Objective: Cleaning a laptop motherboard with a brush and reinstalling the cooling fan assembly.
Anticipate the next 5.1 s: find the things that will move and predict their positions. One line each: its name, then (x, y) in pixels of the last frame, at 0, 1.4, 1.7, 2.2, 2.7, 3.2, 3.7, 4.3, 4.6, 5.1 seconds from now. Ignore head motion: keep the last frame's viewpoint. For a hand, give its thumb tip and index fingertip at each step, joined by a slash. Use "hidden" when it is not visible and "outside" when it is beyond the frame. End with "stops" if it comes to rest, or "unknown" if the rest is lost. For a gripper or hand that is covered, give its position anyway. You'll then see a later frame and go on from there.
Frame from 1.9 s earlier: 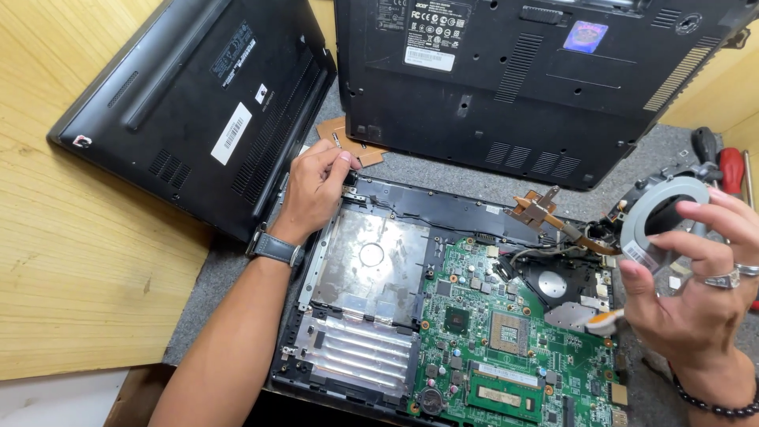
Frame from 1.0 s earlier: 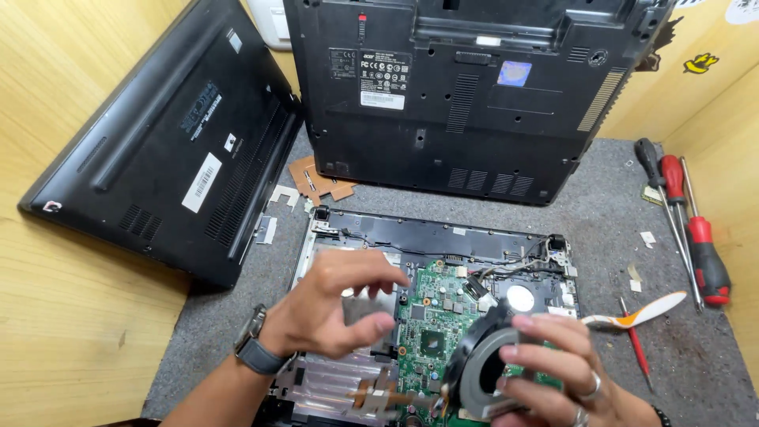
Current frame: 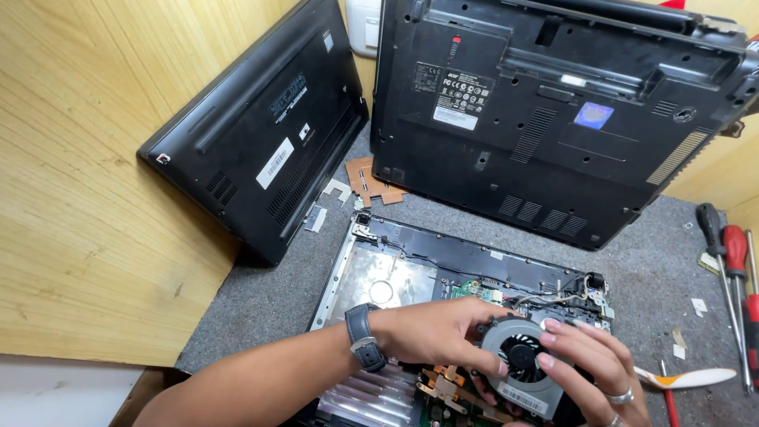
cooling fan with copper heat pipe: (519, 365) (520, 313) (525, 315) (525, 319) (518, 324) (514, 329) (568, 300) (575, 326) (573, 326) (573, 336)
left hand: (508, 371)/(532, 350) (512, 361)/(529, 272) (509, 363)/(532, 271) (515, 363)/(535, 269) (514, 322)/(535, 262) (521, 369)/(543, 290) (518, 337)/(531, 259) (507, 402)/(515, 348) (503, 402)/(503, 351) (503, 400)/(505, 359)
right hand: (528, 426)/(542, 357) (565, 349)/(567, 272) (585, 341)/(566, 271) (565, 339)/(565, 272) (550, 348)/(540, 348) (552, 350)/(541, 320) (587, 329)/(597, 262) (598, 345)/(602, 294) (595, 346)/(602, 297) (579, 391)/(589, 301)

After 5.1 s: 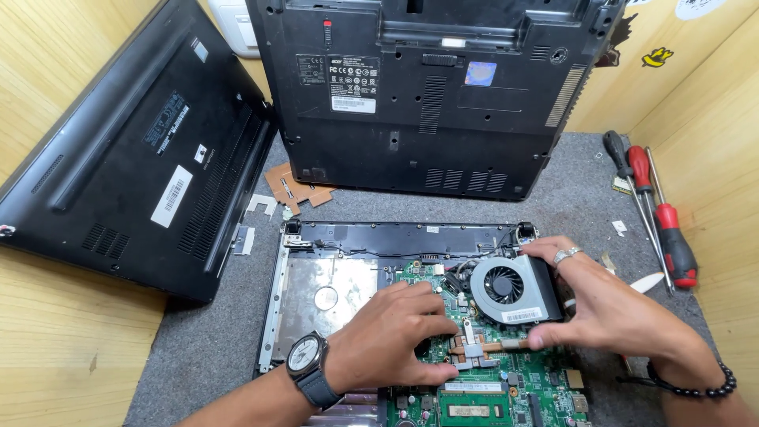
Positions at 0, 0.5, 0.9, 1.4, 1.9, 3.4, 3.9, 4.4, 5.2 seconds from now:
white and orange toothbrush: (644, 283) (644, 283) (644, 283) (644, 283) (644, 283) (620, 304) (641, 215) (609, 227) (609, 227)
small thin red screwdriver: (608, 338) (608, 338) (608, 338) (608, 338) (608, 338) (608, 338) (608, 338) (646, 287) (568, 267)
right hand: (526, 342)/(521, 254) (523, 350)/(512, 240) (522, 352)/(509, 243) (520, 353)/(508, 243) (520, 355)/(509, 242) (619, 321)/(597, 302) (630, 242)/(656, 223) (597, 271)/(601, 278) (539, 289)/(542, 264)

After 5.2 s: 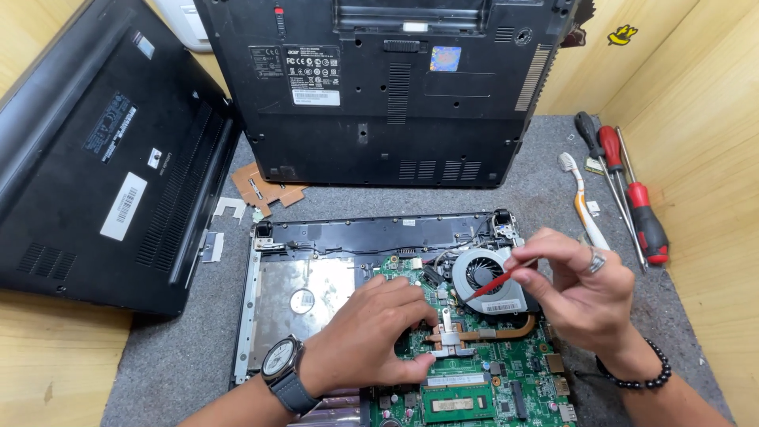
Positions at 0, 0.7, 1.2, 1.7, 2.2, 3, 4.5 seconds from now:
small thin red screwdriver: (498, 281) (482, 303) (476, 308) (481, 296) (476, 295) (466, 293) (554, 305)
left hand: (431, 360)/(431, 330) (431, 358)/(430, 330) (438, 333)/(434, 331) (425, 307)/(426, 314) (414, 289)/(418, 299) (400, 274)/(410, 279) (444, 354)/(446, 342)
right hand: (514, 278)/(515, 252) (495, 299)/(493, 281) (501, 302)/(503, 289) (517, 291)/(523, 282) (517, 300)/(529, 290) (499, 312)/(515, 307) (559, 300)/(583, 303)

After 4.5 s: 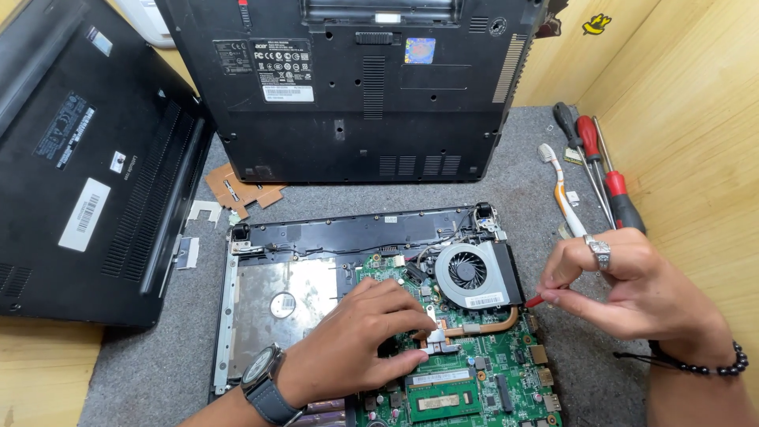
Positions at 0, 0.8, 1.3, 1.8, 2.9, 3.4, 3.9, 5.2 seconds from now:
small thin red screwdriver: (536, 300) (532, 303) (537, 303) (537, 302) (536, 307) (537, 309) (535, 306) (517, 361)
left hand: (429, 354)/(431, 341) (424, 361)/(417, 344) stops
right hand: (541, 294)/(565, 296) (537, 311)/(547, 299) (546, 306)/(565, 307) (545, 312)/(595, 293) (539, 301)/(594, 300) (562, 318)/(552, 315) (555, 307)/(553, 312) (550, 319)/(523, 305)

